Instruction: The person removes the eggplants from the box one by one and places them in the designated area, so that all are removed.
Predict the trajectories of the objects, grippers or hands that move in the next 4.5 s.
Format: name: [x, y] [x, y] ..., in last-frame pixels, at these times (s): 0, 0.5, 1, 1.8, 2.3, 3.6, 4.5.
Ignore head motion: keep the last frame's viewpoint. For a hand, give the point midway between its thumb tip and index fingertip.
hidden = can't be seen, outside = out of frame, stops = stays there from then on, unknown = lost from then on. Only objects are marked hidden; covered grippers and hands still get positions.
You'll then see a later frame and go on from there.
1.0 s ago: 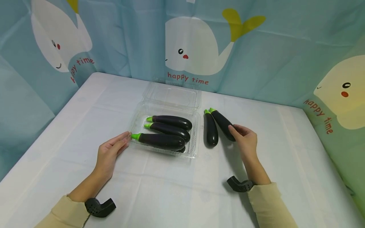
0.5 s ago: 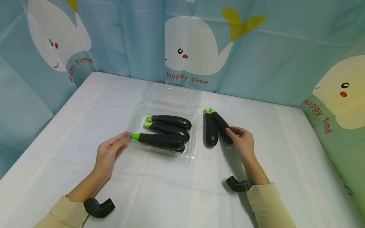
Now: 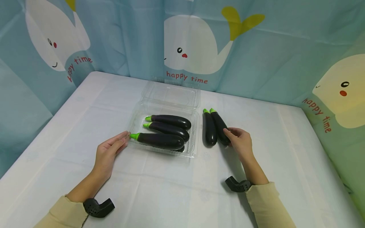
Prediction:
dark purple eggplant with green stem: [160, 140] [160, 140] [160, 140] [160, 140] [160, 140] [159, 139] [175, 125]
right hand: [233, 129] [235, 128] [235, 117] [214, 112] [195, 115] [172, 139] [192, 126]

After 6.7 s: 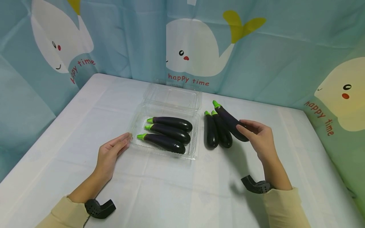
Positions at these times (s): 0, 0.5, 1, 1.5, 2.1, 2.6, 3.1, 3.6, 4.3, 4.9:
dark purple eggplant with green stem: [230, 122] [232, 123] [235, 123] [234, 126] [232, 128] [234, 127] [236, 128] [241, 128] stops
right hand: [246, 124] [246, 125] [249, 125] [246, 127] [245, 129] [247, 129] [250, 122] [247, 115] [238, 113] [216, 120]

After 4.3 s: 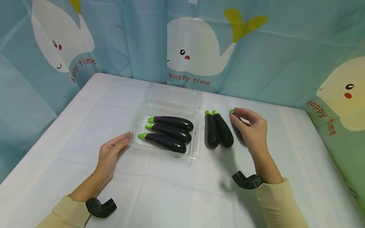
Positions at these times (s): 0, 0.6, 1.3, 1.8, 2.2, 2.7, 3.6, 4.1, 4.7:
dark purple eggplant with green stem: [164, 142] [164, 142] [164, 142] [164, 142] [163, 141] [163, 141] [162, 138] [169, 130] [188, 123]
right hand: [239, 113] [218, 120] [192, 127] [178, 134] [173, 138] [170, 142] [170, 140] [180, 131] [198, 124]

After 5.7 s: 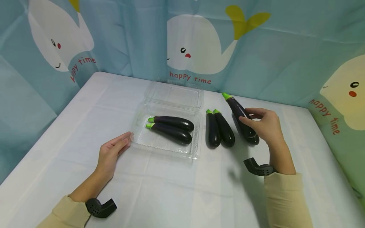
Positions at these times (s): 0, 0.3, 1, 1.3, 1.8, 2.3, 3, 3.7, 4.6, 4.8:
dark purple eggplant with green stem: [240, 115] [258, 116] [257, 124] [248, 126] stops
right hand: [250, 114] [267, 114] [265, 122] [259, 125] [255, 126] [256, 124] [242, 116] [217, 120] [188, 128] [183, 132]

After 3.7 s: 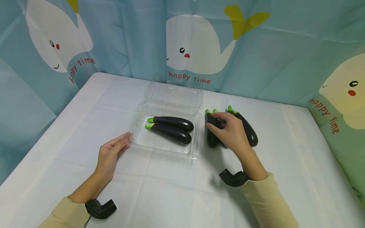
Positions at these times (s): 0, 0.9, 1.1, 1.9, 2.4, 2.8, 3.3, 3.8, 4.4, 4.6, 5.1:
dark purple eggplant with green stem: [171, 132] [171, 132] [169, 131] [170, 125] [191, 114] [209, 110] [227, 111] [248, 113] [261, 122] [261, 123] [258, 126]
right hand: [217, 120] [188, 128] [182, 132] [184, 130] [207, 120] [224, 117] [241, 116] [261, 120] [274, 125] [274, 126] [270, 130]

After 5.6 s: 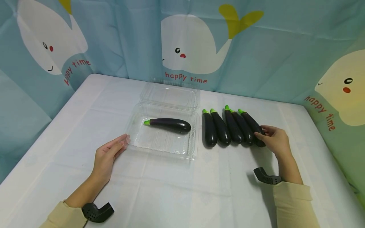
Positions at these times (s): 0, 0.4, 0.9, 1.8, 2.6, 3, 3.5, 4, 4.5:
dark purple eggplant with green stem: [169, 124] [169, 124] [169, 124] [169, 124] [169, 124] [169, 124] [169, 122] [181, 110] [204, 106]
right hand: [266, 129] [267, 129] [262, 114] [216, 117] [187, 124] [182, 126] [184, 123] [197, 116] [220, 111]

